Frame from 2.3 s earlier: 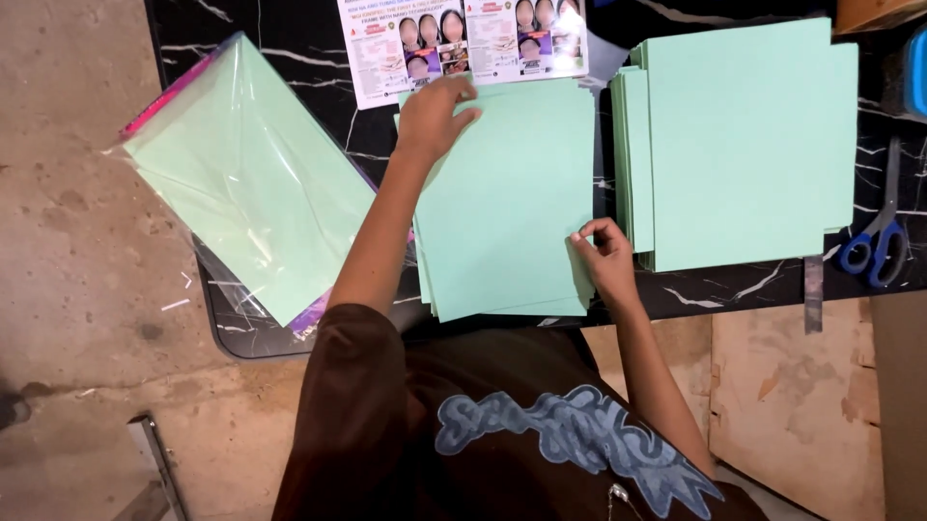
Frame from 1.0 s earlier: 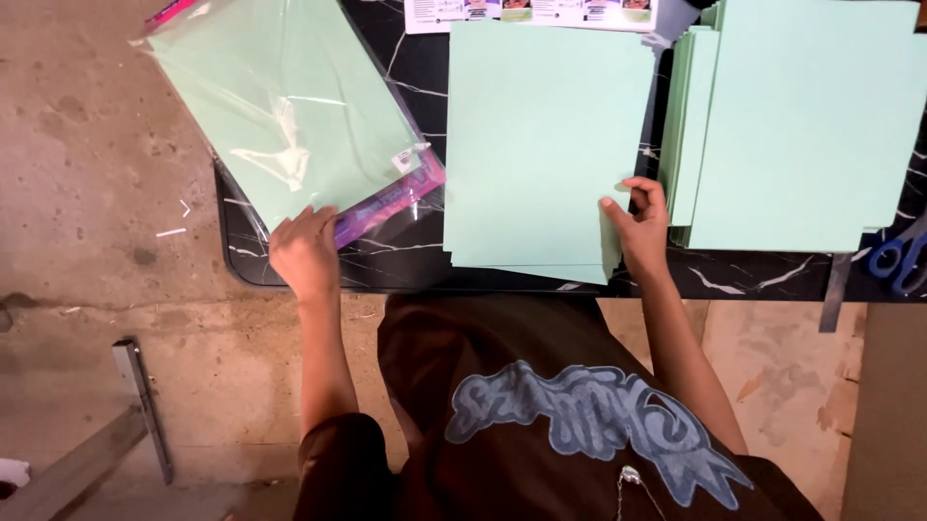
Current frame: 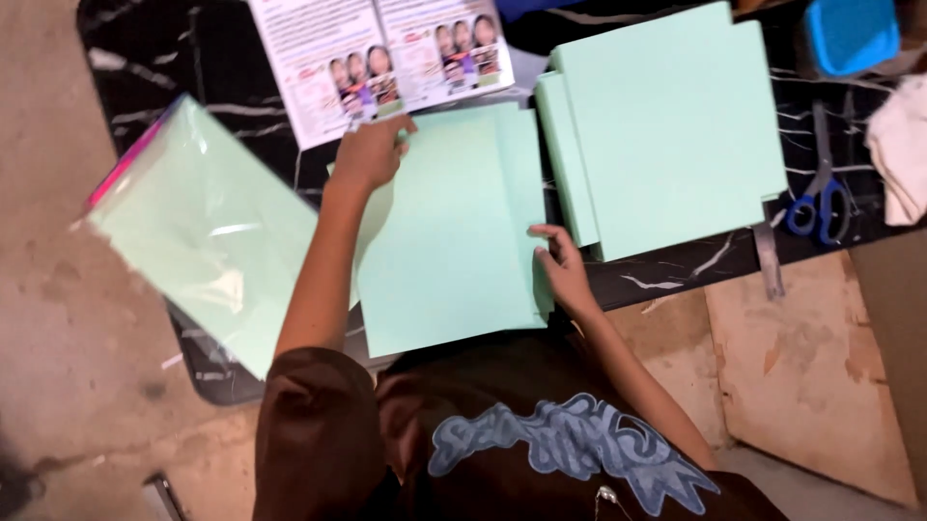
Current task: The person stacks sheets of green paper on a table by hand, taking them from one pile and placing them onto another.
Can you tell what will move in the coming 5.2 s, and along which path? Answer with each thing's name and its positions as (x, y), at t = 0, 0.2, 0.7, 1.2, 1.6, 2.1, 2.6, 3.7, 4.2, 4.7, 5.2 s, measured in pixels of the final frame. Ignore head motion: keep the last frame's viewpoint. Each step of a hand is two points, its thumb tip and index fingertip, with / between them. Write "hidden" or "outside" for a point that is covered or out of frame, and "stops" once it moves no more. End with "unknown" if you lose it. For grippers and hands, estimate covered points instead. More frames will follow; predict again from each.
green paper sheet: (439, 236) (458, 224) (442, 218) (442, 218) (442, 218) (442, 218) hidden hidden hidden hidden hidden
green paper sheet: (217, 236) (217, 236) (217, 236) (217, 236) (221, 247) (236, 264) (434, 271) (456, 215) stops
green paper sheet: hidden hidden hidden hidden hidden hidden (195, 255) (195, 255) (207, 261) (219, 263) (235, 266)
left hand: (405, 149)/(411, 131) (420, 154)/(425, 137) (284, 290)/(252, 278) (306, 336)/(291, 327) (309, 329)/(280, 305) (294, 350)/(295, 361) (398, 178)/(396, 176) (280, 334)/(249, 318) (343, 316)/(283, 287) (310, 330)/(289, 295) (332, 345)/(323, 322)

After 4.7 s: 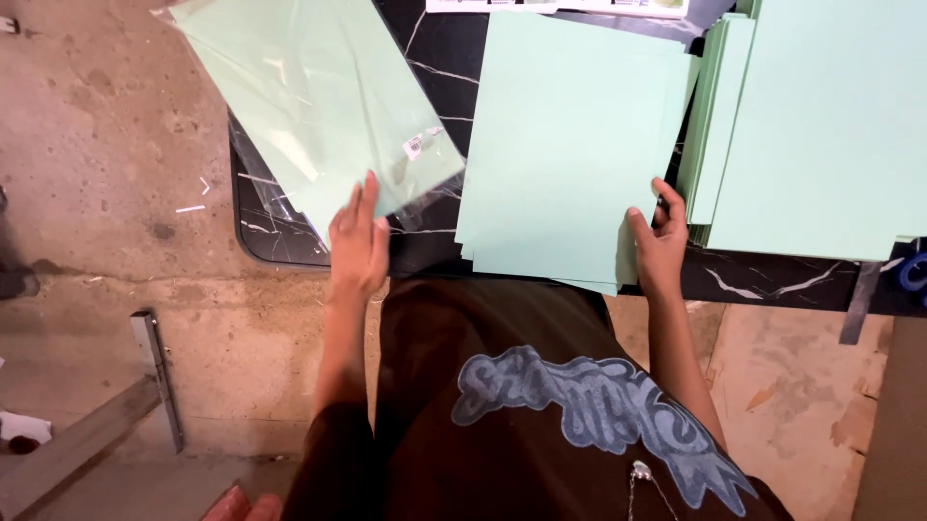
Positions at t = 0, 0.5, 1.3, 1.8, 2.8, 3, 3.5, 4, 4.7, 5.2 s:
green paper sheet: (322, 109) (337, 119) (564, 175) (579, 146) (579, 146) (579, 146) (579, 146) hidden hidden hidden
green paper sheet: hidden hidden (310, 67) (310, 67) (314, 102) (313, 93) (542, 311) (560, 190) (578, 145) (578, 145)
left hand: (380, 218)/(368, 173) (397, 240)/(396, 214) (560, 70)/(579, 60) (449, 168)/(447, 152) (360, 223)/(340, 182) (345, 206)/(312, 163) (447, 391)/(453, 372) (555, 70)/(566, 63) (375, 217)/(368, 192) (369, 216)/(377, 176)
right hand: (631, 214)/(653, 183) (631, 210)/(653, 180) (647, 203)/(639, 191) (632, 210)/(686, 170) (629, 214)/(681, 171) (632, 213)/(683, 170) (634, 209)/(684, 167) (681, 203)/(667, 174) (675, 211)/(658, 203) (635, 223)/(676, 179)

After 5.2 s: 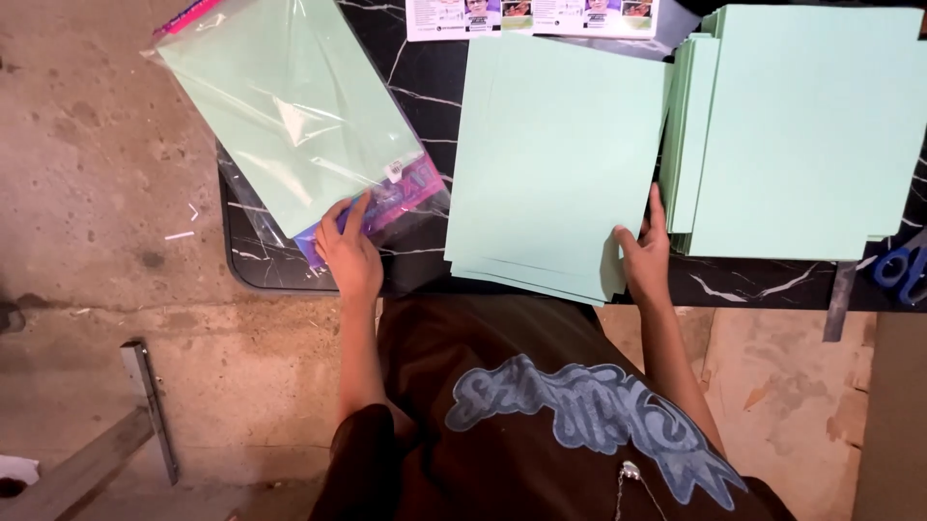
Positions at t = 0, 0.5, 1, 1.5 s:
left hand: (361, 235)/(367, 196) (352, 219)/(330, 196) (348, 216)/(322, 192) (351, 211)/(315, 180)

